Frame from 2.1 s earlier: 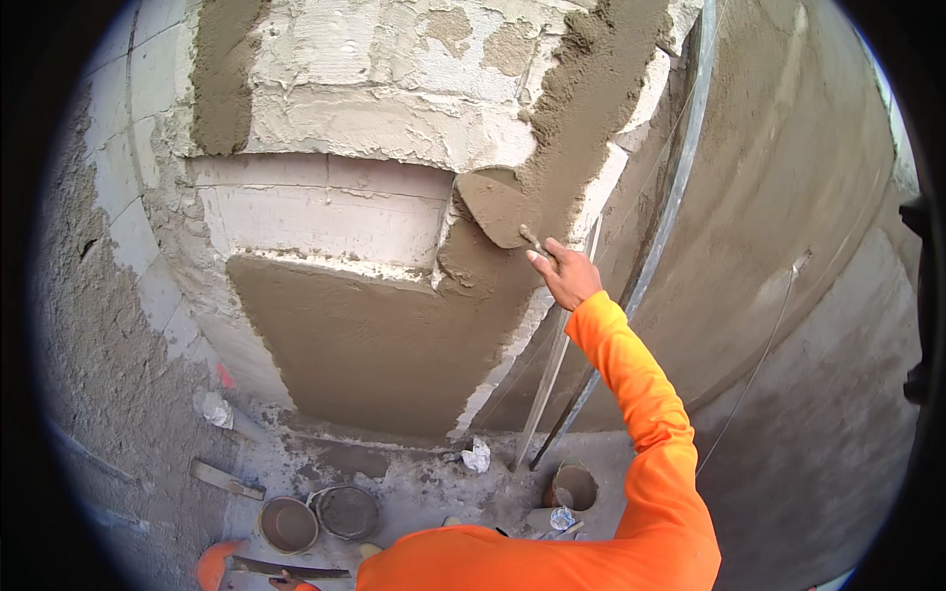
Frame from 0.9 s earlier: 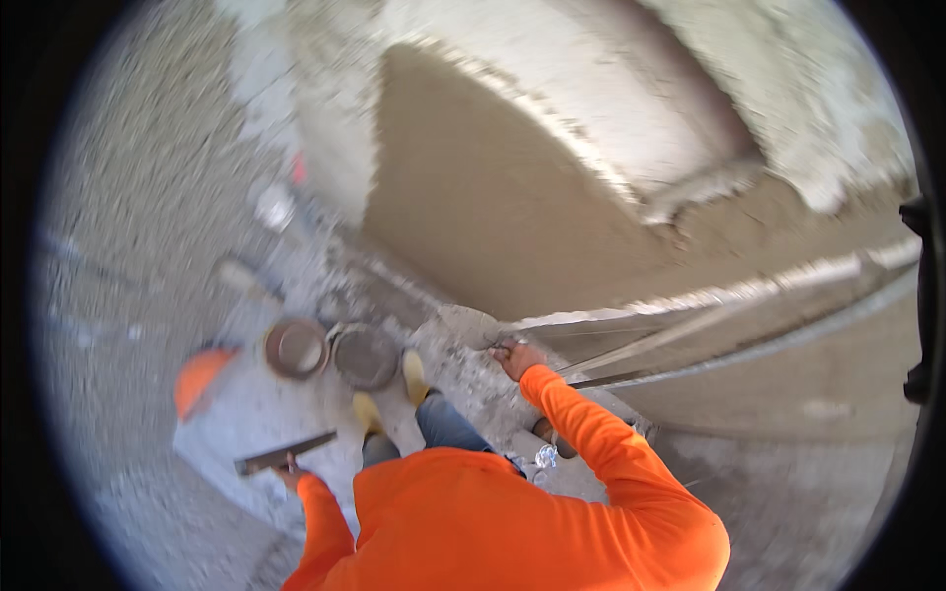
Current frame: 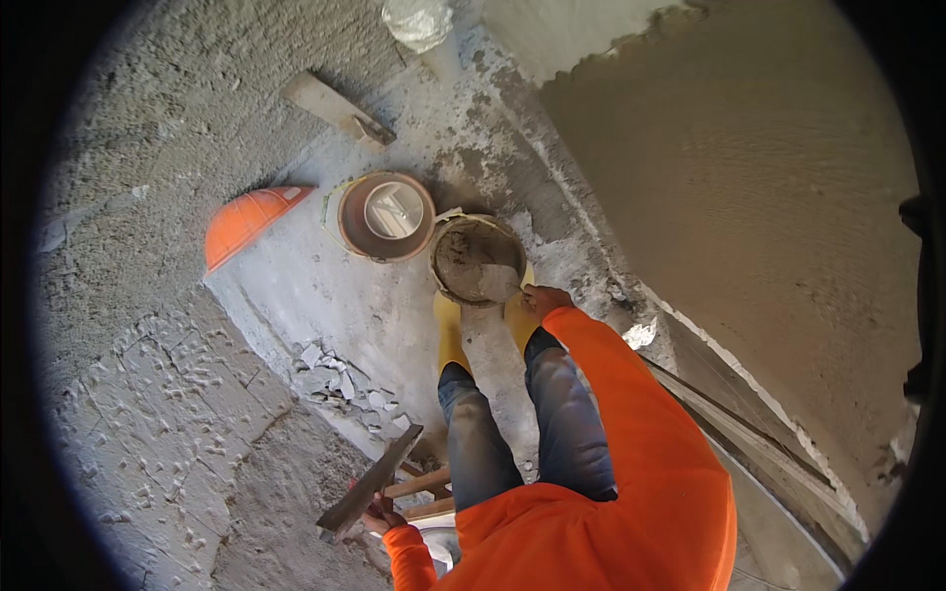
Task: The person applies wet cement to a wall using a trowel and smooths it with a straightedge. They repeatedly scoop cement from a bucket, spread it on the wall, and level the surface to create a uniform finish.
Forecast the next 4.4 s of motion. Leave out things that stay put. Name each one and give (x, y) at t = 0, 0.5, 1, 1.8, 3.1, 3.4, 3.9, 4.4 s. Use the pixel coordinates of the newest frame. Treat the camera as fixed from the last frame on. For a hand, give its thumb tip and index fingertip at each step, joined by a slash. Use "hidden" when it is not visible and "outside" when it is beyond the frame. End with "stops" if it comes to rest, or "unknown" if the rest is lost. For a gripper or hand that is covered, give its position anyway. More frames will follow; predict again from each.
pointed metal trowel: (501, 284) (691, 450) (865, 520) (859, 485) hidden hidden (876, 456) (867, 478)
long metal straightedge: (371, 482) (317, 372) (345, 330) (342, 338) (355, 339) (352, 338) (343, 349) (335, 342)
left hand: (375, 494)/(360, 490) (316, 369)/(294, 363) (342, 334)/(317, 323) (338, 337)/(308, 324) (350, 337)/(316, 326) (346, 339)/(315, 328) (344, 348)/(312, 338) (330, 341)/(297, 331)
right hand: (519, 303)/(524, 292) (690, 494)/(703, 475) (836, 547)/(824, 552) (819, 505)/(817, 509) (862, 501)/(850, 505) (865, 518)/(855, 524) (835, 485)/(832, 484) (831, 498)/(823, 498)

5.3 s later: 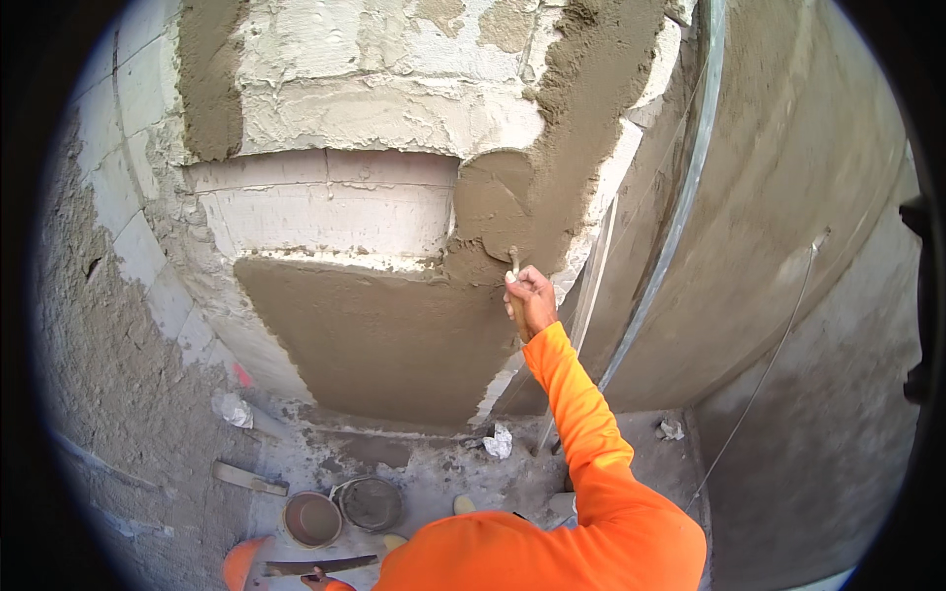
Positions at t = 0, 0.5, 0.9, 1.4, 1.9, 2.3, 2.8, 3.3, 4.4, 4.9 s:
pointed metal trowel: (506, 241) (489, 287) (588, 203) (547, 274) (564, 268) (562, 229) (577, 173) (593, 149) (553, 218) (541, 258)
long metal straightedge: (319, 564) (295, 529) (302, 496) (345, 388) (368, 227) (387, 215) (394, 153) (398, 147) (375, 195) (423, 318)
left hand: (308, 561)/(291, 567) (297, 532)/(277, 528) (303, 500)/(285, 496) (302, 372)/(300, 371) (285, 201)/(285, 218) (299, 183)/(293, 203) (301, 120)/(277, 144) (293, 108)/(282, 131) (300, 147)/(269, 167) (342, 325)/(341, 333)
right hand: (507, 277)/(516, 287) (511, 319)/(525, 310) (584, 260)/(600, 262) (548, 320)/(568, 328) (522, 307)/(535, 314) (523, 270)/(548, 260) (544, 215)/(567, 205) (541, 196)/(558, 189) (505, 253)/(522, 252) (529, 300)/(540, 290)

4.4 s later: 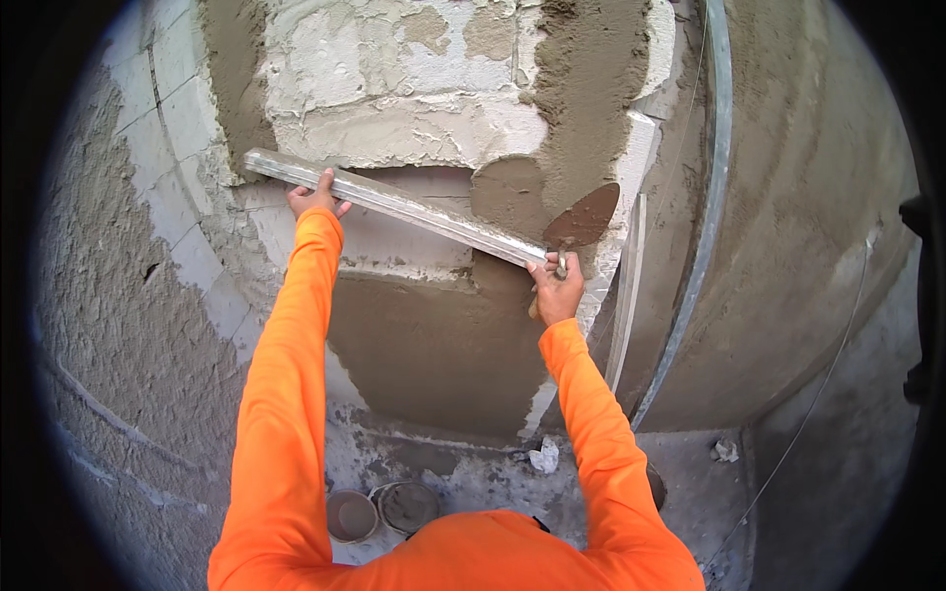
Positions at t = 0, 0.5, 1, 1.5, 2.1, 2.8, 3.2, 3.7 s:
pointed metal trowel: (579, 223) (571, 266) (589, 243) (615, 164) (603, 161) (558, 71) (487, 109) (486, 97)
long metal straightedge: (402, 208) (457, 326) (508, 321) (514, 290) (506, 287) (516, 253) (507, 255) (518, 252)
left hand: (333, 168)/(308, 187) (383, 331)/(384, 339) (455, 344)/(462, 348) (462, 330)/(469, 332) (454, 321)/(462, 324) (482, 314)/(489, 312) (481, 332)/(490, 330) (497, 332)/(510, 331)
right hand: (532, 261)/(549, 259) (560, 309)/(571, 299) (590, 283)/(599, 271) (599, 233)/(611, 218) (594, 224)/(607, 209) (566, 150)/(579, 135) (512, 177)/(519, 159) (522, 170)/(528, 152)

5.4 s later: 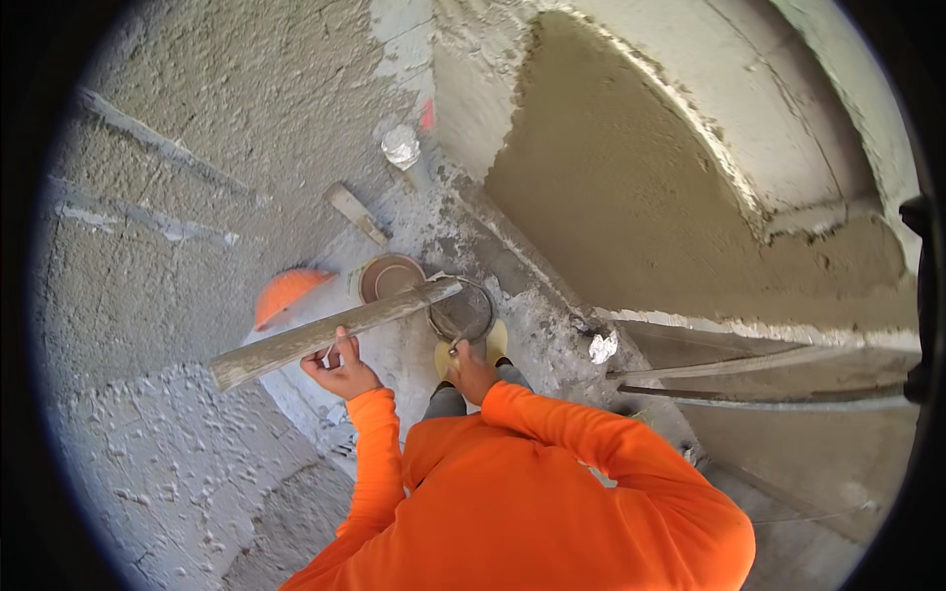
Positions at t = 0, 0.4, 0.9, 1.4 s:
pointed metal trowel: (460, 316) (488, 315) (466, 323) (469, 330)
long metal straightedge: (337, 329) (335, 399) (355, 479) (361, 469)
left hand: (346, 328)/(323, 335) (332, 414)/(318, 421) (357, 483)/(339, 493) (363, 476)/(346, 485)
right hand: (449, 365)/(459, 347) (502, 326)/(506, 321) (480, 331)/(483, 331) (481, 337)/(485, 339)

